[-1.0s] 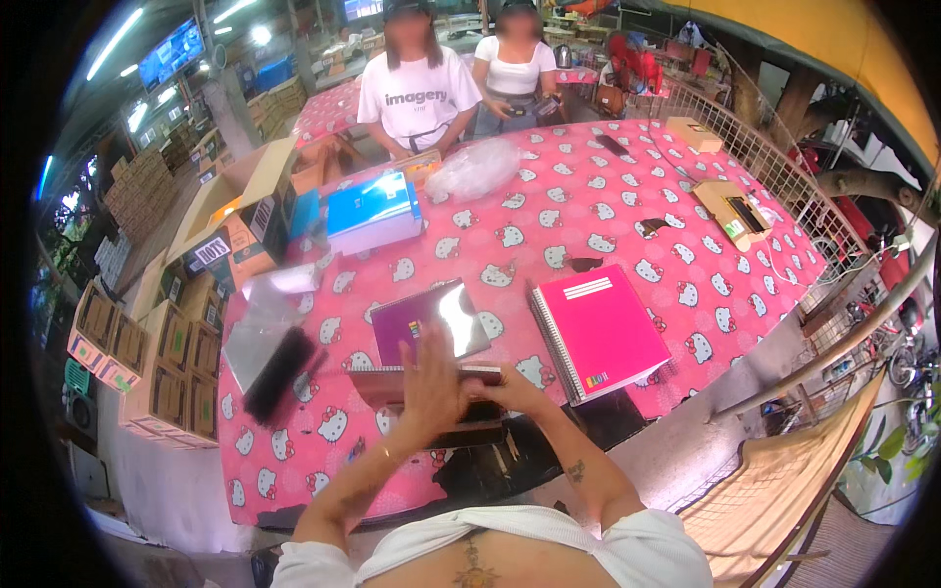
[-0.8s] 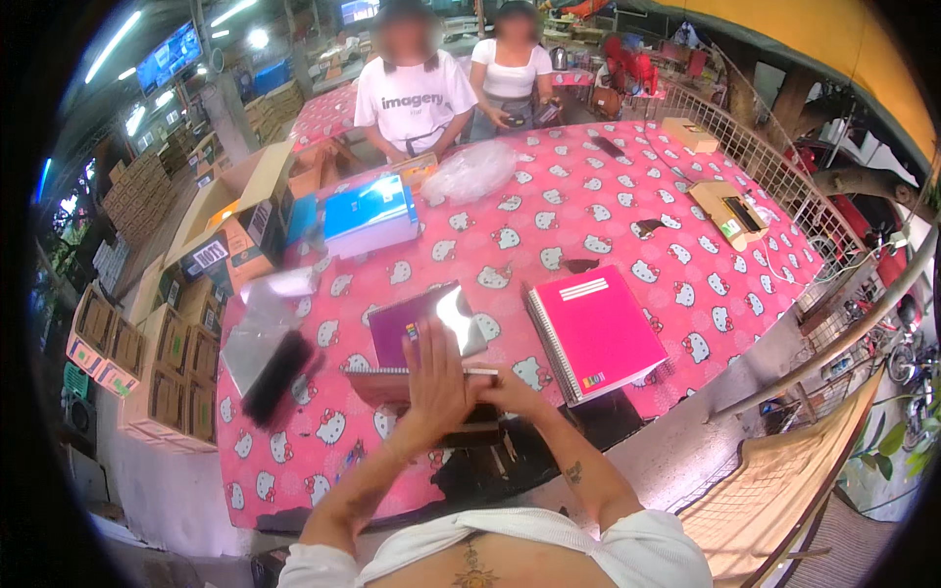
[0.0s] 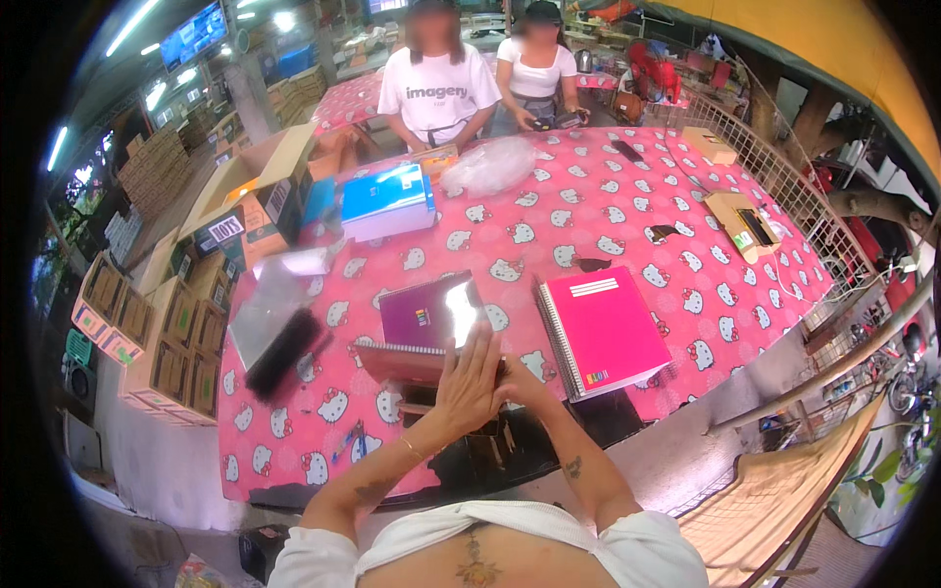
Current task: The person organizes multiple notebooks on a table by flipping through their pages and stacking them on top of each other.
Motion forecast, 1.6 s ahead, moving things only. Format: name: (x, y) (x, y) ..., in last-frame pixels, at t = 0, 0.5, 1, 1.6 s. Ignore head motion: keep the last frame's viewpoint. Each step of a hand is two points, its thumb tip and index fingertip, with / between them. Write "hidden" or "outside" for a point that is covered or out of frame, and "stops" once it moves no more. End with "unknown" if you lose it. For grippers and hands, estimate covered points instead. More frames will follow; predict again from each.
maroon spiral notebook: (426, 366) (443, 384) (480, 389) (482, 386)
black swivel notebook clamp: (456, 417) (465, 424) (486, 426) (470, 419)
left hand: (516, 388)/(491, 336) (441, 416)/(431, 399) (442, 378)/(478, 385) (383, 482)/(338, 452)
right hand: (478, 390)/(468, 369) (492, 412)/(489, 396) (443, 459)/(450, 426) (429, 537)/(415, 528)

